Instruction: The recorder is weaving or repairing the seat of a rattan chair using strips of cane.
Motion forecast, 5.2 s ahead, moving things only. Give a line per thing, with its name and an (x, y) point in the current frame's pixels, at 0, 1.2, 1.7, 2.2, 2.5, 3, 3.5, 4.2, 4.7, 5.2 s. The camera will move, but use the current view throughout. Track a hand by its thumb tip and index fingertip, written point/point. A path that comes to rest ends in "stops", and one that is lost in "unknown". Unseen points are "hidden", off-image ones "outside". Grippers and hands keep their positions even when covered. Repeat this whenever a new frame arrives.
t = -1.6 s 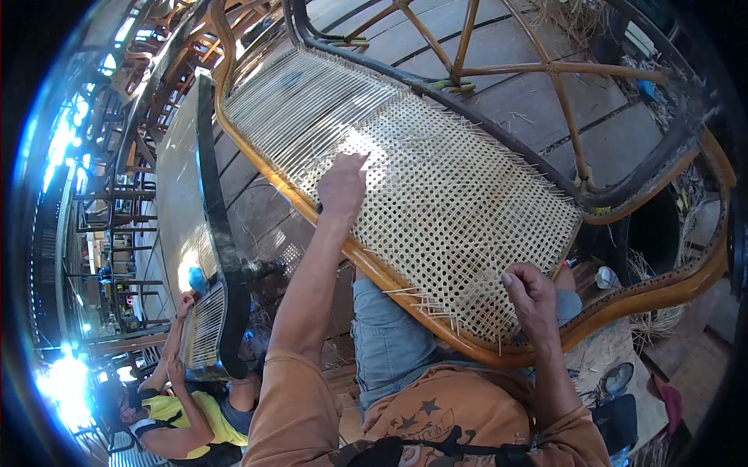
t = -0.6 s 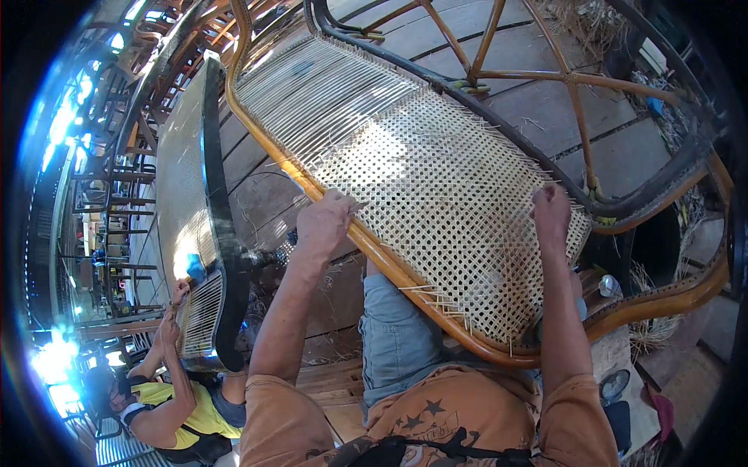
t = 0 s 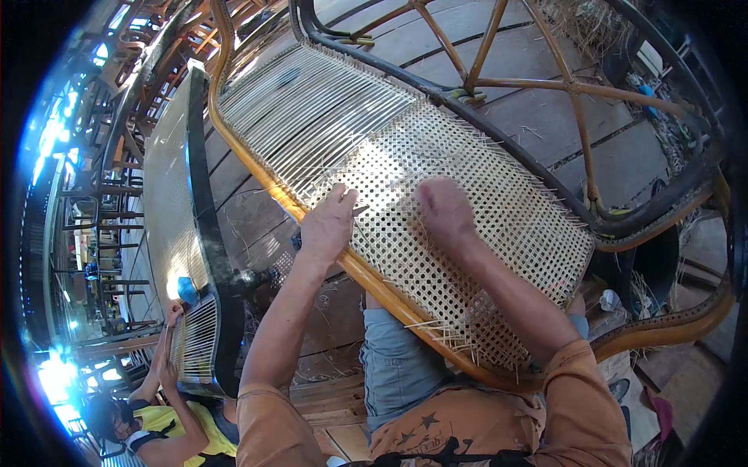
small knife with dark wrapped handle: (328, 225) (391, 155) (367, 193) (374, 268) (378, 314) hidden hidden hidden (377, 329) (419, 353)
thin cane strip: hidden hidden hidden (434, 280) (429, 293) (411, 290) (416, 301) (427, 310) (485, 319) (501, 342)
left hand: (349, 212)/(353, 197) (439, 143)/(434, 145) (401, 158)/(393, 169) (415, 297)/(406, 300) (395, 325)/(393, 326) (363, 333)/(363, 321) (379, 354)/(378, 346) (368, 348)/(367, 343) (404, 335)/(391, 336) (432, 362)/(414, 365)
right hand: (416, 191)/(425, 203) (486, 236)/(481, 233) (491, 224)/(490, 216) (461, 264)/(456, 266) (460, 255)/(458, 264) (464, 240)/(462, 245) (465, 228)/(466, 232) (503, 261)/(501, 263) (560, 299)/(559, 299) (564, 310)/(567, 303)

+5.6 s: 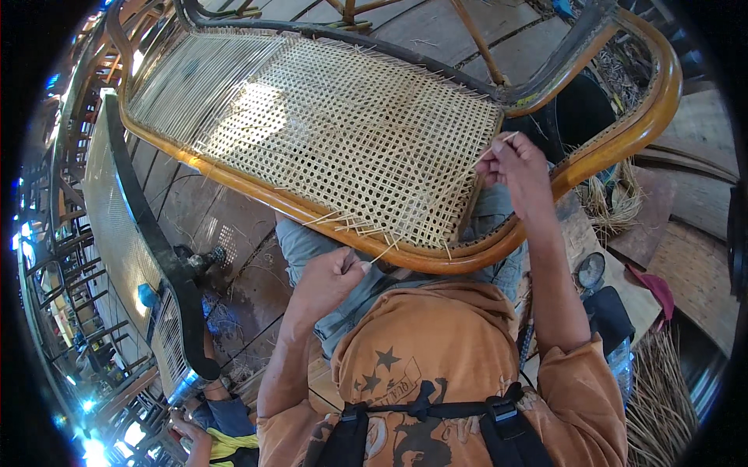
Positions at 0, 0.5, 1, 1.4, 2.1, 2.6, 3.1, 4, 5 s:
small knife with dark wrapped handle: (347, 262) (351, 261) (362, 244) (324, 204) (405, 155) (405, 226) (405, 207) (407, 236) hidden
thin cane strip: (436, 207) (442, 192) (436, 199) (444, 186) (428, 177) (456, 195) (457, 199) (454, 199) (455, 206)
left hand: (363, 267)/(350, 274) (368, 261)/(365, 263) (381, 245)/(372, 251) (327, 215)/(322, 216) (415, 171)/(399, 176) (433, 220)/(417, 221) (409, 212)/(393, 213) (428, 231)/(417, 242) (421, 208)/(418, 205)
right hand: (494, 144)/(490, 149) (516, 132)/(512, 134) (509, 134)/(518, 109) (460, 166)/(460, 167) (443, 168)/(441, 168) (478, 181)/(478, 182) (484, 186)/(486, 185) (474, 188)/(473, 184) (466, 211)/(473, 213)

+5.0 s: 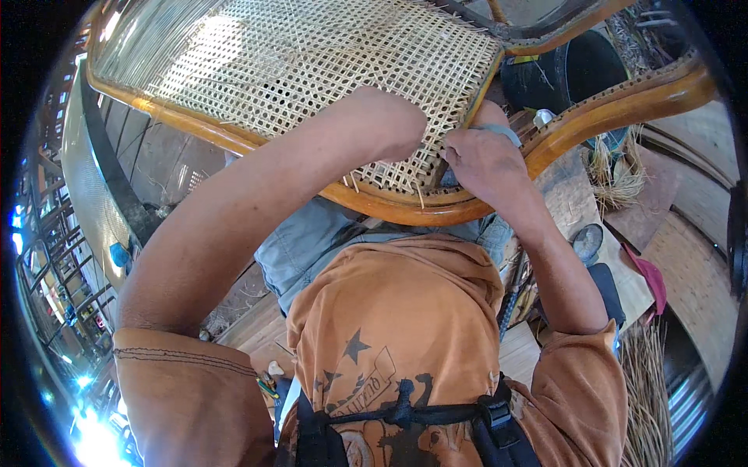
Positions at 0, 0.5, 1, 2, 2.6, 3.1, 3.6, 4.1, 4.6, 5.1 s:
small knife with dark wrapped handle: hidden hidden (366, 111) (355, 112) (226, 122) (335, 106) (324, 127) (306, 131) (288, 135) (383, 146)
thin cane strip: (435, 145) (437, 146) hidden hidden (387, 152) hidden hidden hidden (402, 147) (442, 166)
left hand: (391, 143)/(389, 141) (400, 146)/(391, 143) (408, 154)/(409, 147) (410, 146)/(400, 144) (355, 144)/(310, 141) (395, 145)/(389, 140) (391, 156)/(389, 154) (391, 153)/(396, 148) (371, 152)/(350, 148) (391, 159)/(356, 154)
right hand: (448, 152)/(458, 155) (444, 149)/(448, 146) (451, 151)/(459, 153) (447, 152)/(458, 158) (426, 135)/(433, 126) (442, 156)/(447, 162) (435, 153)/(445, 152) (432, 157)/(443, 152) (437, 147)/(432, 143) (454, 166)/(468, 168)

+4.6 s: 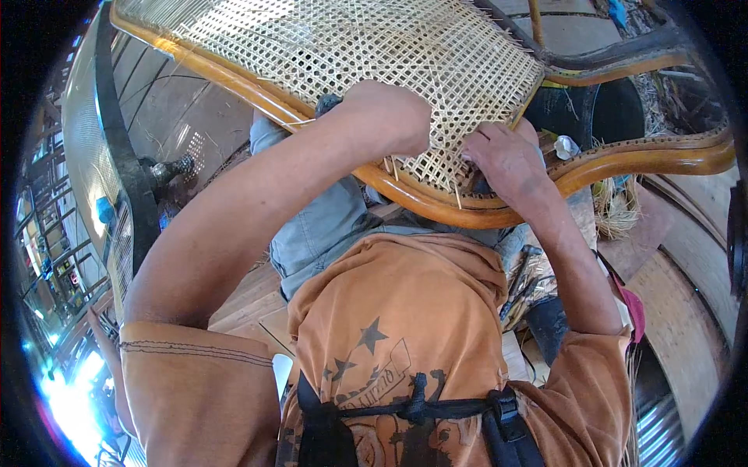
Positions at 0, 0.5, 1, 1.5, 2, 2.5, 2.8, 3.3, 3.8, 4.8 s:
small knife with dark wrapped handle: (332, 106) (428, 139) (421, 155) (427, 135) (377, 104) (376, 118) (360, 133) (371, 121) (287, 114) (373, 97)
thin cane strip: (444, 145) (475, 170) (490, 151) (453, 156) (456, 157) (459, 157) (461, 158) (441, 154) (420, 151) hidden
left hand: (416, 142)/(392, 134) (435, 153)/(397, 141) (411, 162)/(390, 161) (428, 145)/(399, 143) (423, 143)/(420, 142) (428, 154)/(422, 153) (419, 158)/(414, 158) (423, 158)/(417, 155) (388, 140)/(359, 134) (422, 150)/(419, 149)
right hand: (477, 152)/(472, 146) (487, 173)/(498, 177) (523, 153)/(525, 152) (457, 153)/(459, 155) (473, 157)/(478, 157) (482, 156)/(486, 161) (473, 164)/(478, 161) (465, 167)/(464, 166) (458, 155)/(465, 146) (454, 157)/(457, 152)

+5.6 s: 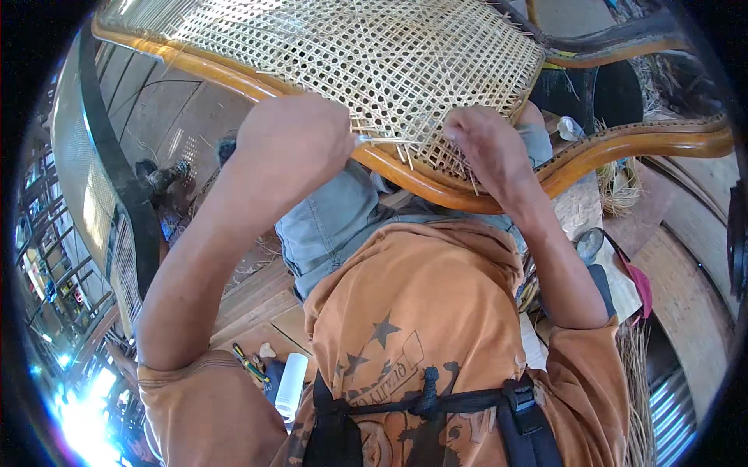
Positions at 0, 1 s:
small knife with dark wrapped handle: (230, 148) (345, 116)
thin cane strip: (397, 141) (529, 130)
left hand: (356, 143)/(325, 140) (422, 141)/(407, 139)
right hand: (449, 138)/(451, 128) (451, 146)/(458, 145)

